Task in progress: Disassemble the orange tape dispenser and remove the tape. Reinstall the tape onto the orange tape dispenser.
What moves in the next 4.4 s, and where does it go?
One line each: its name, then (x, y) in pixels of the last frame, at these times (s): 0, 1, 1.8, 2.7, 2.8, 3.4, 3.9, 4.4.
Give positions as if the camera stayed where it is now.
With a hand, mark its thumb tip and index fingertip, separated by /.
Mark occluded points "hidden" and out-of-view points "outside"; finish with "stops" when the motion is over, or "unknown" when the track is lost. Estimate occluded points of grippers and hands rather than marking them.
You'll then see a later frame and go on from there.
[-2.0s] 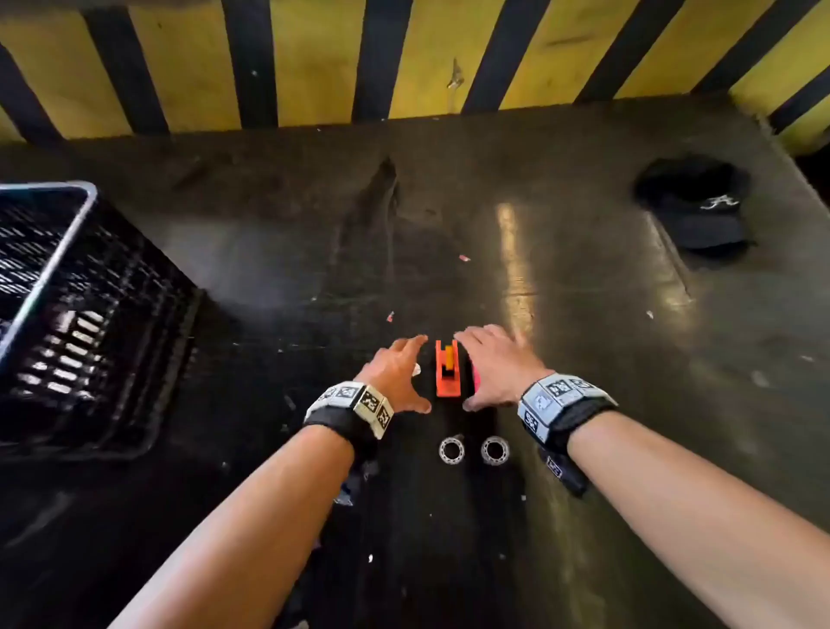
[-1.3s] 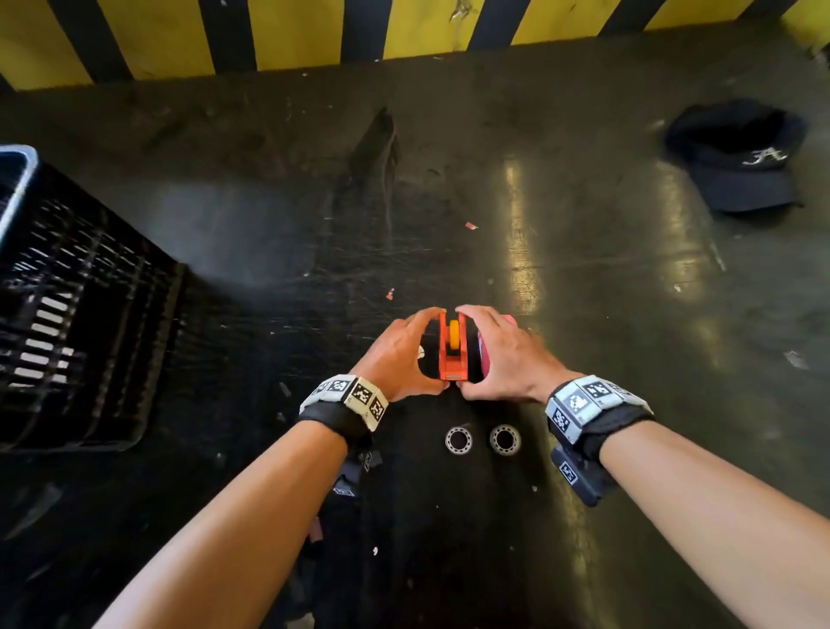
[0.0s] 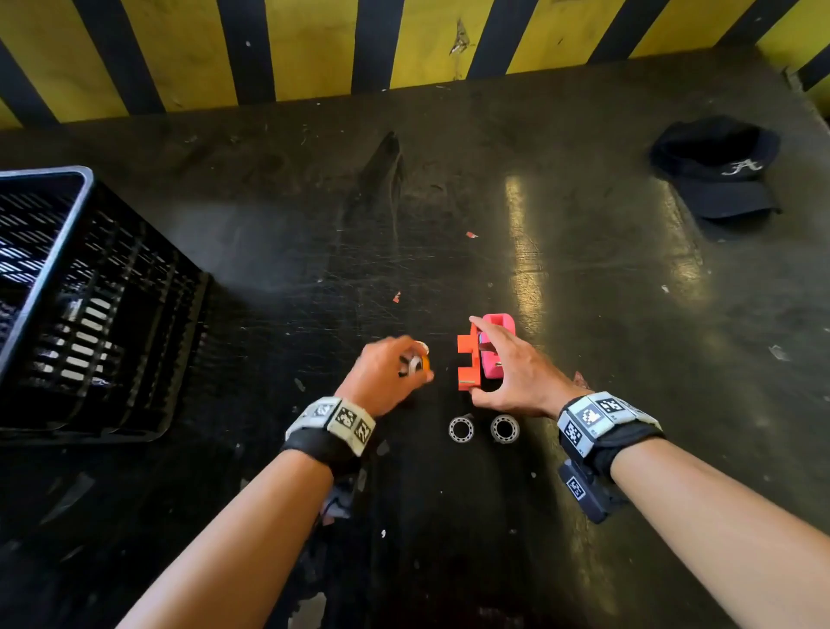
orange tape dispenser body: (471, 359) (497, 377) (472, 383) (464, 372) (461, 370) (472, 363) (469, 369) (466, 375)
orange dispenser side plate: hidden (383, 362) (383, 362) (389, 371) (390, 370) (446, 355) (454, 364) (452, 369)
yellow tape roll: (420, 364) hidden (397, 430) stops
white tape roll: (462, 428) (462, 388) (454, 362) (459, 352) (456, 348) (467, 340) (465, 346) (462, 353)
left hand: (429, 377)/(425, 355) (468, 392)/(458, 383) (453, 376)/(446, 347) (406, 400)/(377, 334) (405, 401)/(379, 338) (448, 378)/(445, 330) (459, 381)/(454, 336) (455, 390)/(450, 338)
right hand: (470, 394)/(473, 318) (497, 409)/(504, 333) (468, 412)/(471, 344) (466, 396)/(462, 342) (464, 392)/(459, 340) (469, 378)/(465, 331) (471, 385)/(465, 338) (471, 390)/(464, 341)

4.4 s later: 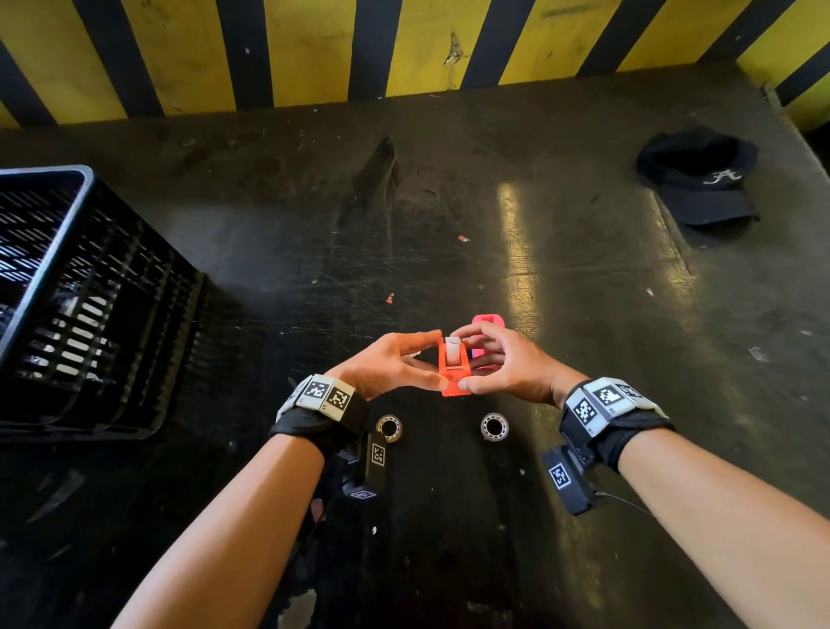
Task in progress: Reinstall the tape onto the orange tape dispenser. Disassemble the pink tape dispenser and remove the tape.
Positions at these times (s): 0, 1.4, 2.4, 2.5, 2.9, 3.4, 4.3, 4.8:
orange tape dispenser body: (456, 372) (464, 373) (453, 380) (452, 375) (448, 355) (442, 335) (448, 334) (460, 348)
orange dispenser side plate: (442, 364) (449, 364) (439, 370) (439, 367) (436, 350) (434, 342) stops
white tape roll: (453, 350) (458, 354) (450, 358) (450, 356) (446, 341) (443, 335) stops
left hand: (445, 386)/(441, 337) (459, 395)/(462, 386) (449, 399)/(445, 339) (451, 402)/(446, 335) (445, 391)/(438, 304) (444, 378)/(433, 301) (451, 366)/(434, 289) (481, 348)/(481, 313)
right hand: (461, 387)/(455, 340) (466, 395)/(461, 337) (464, 399)/(457, 335) (467, 401)/(458, 336) (455, 391)/(451, 322) (449, 376)/(448, 317) (492, 381)/(489, 309) (485, 375)/(485, 302)

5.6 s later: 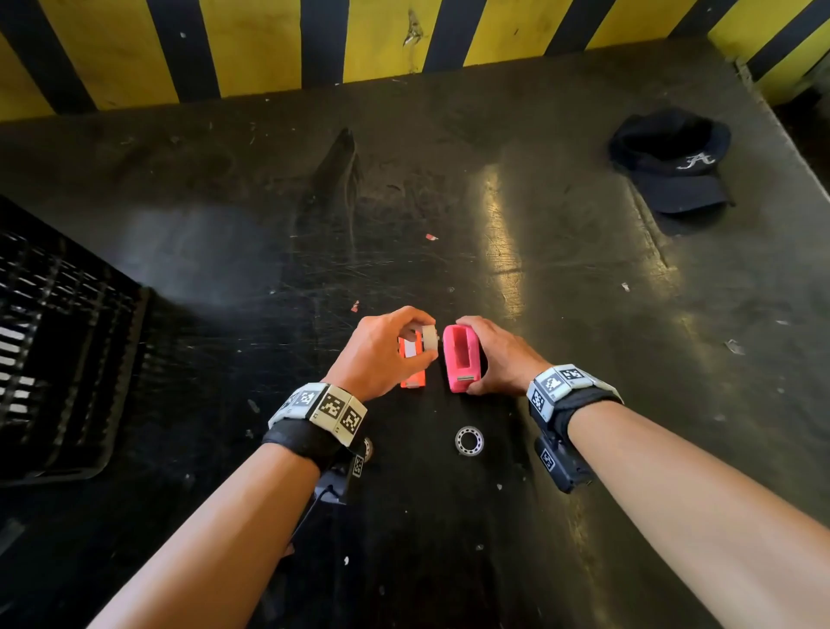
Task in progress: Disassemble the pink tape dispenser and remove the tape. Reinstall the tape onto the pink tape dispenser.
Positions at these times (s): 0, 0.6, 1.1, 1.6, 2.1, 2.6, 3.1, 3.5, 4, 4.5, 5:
white tape roll: (468, 441) (468, 441) (468, 441) (468, 441) (468, 441) (446, 382) (435, 388) (437, 389) (436, 354) (445, 342) (446, 345)
white tape roll: (429, 338) (423, 348) (425, 356) (418, 425) (416, 438) (414, 450) stops
clear plastic spindle: hidden hidden hidden (454, 368) (475, 386) (477, 381) (445, 387) (437, 373) (427, 354) hidden hidden
left hand: (433, 356)/(430, 321) (426, 367)/(426, 332) (428, 375)/(429, 338) (424, 441)/(426, 412) (456, 445)/(482, 416) (451, 400)/(447, 368) (434, 410)/(431, 374) (436, 411)/(433, 375) (431, 371)/(431, 339) (441, 364)/(440, 325) (446, 367)/(435, 325)
right hand: (467, 397)/(458, 324) (432, 350)/(435, 346) (435, 360)/(439, 357) (459, 369)/(464, 369) (480, 386)/(487, 386) (485, 381)/(489, 383) (443, 388)/(443, 389) (449, 387)/(448, 388) (465, 402)/(460, 319) (445, 398)/(447, 308) (446, 402)/(447, 326)

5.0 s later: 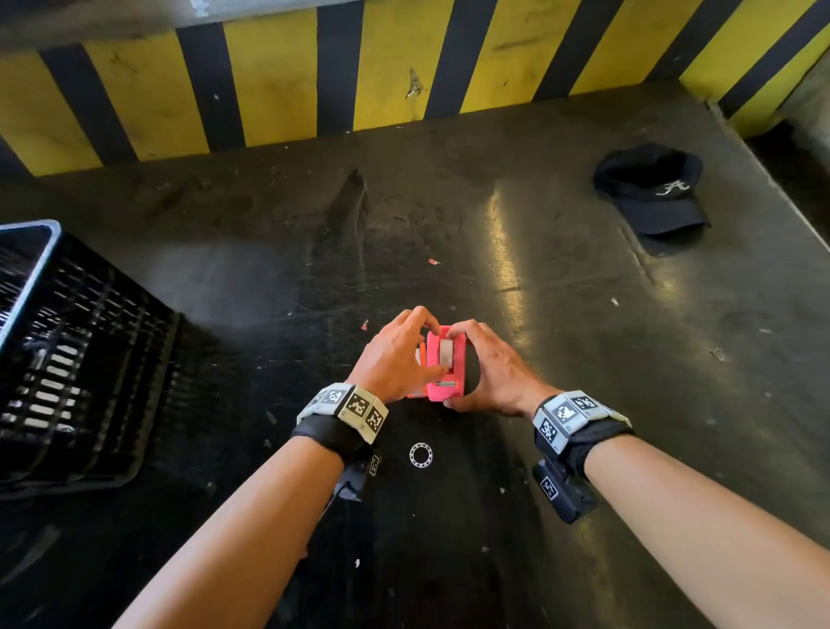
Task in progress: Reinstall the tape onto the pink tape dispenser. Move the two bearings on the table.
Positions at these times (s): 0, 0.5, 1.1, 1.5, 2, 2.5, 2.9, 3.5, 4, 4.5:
pink tape dispenser: (446, 363) (448, 363) (444, 362) (445, 363) (464, 361) (455, 361) stops
yellow tape roll: (371, 455) (371, 455) (371, 455) (371, 455) (371, 455) (371, 455) (369, 454) (364, 457) (358, 464) (333, 384)
white tape roll: (446, 353) (450, 352) (441, 355) (446, 351) (464, 353) (463, 356) (463, 356) (463, 356) (463, 356) hidden
white tape roll: (420, 455) (420, 455) (420, 455) (420, 455) (420, 455) (420, 455) (418, 455) (410, 474) (400, 476) (381, 370)
left hand: (446, 372)/(436, 335) (447, 357)/(445, 352) (443, 389)/(442, 388) (435, 391)/(451, 386) (382, 408)/(388, 386) (378, 473)/(383, 423) (380, 477)/(382, 427) (370, 471)/(373, 437) (367, 475)/(369, 443) (345, 397)/(342, 368)
right hand: (447, 405)/(447, 336) (448, 405)/(450, 337) (441, 404)/(445, 341) (444, 403)/(448, 339) (468, 400)/(465, 328) (459, 405)/(463, 325) (416, 457)/(405, 419) (422, 463)/(404, 442) (403, 497)/(396, 473) (378, 378)/(375, 361)

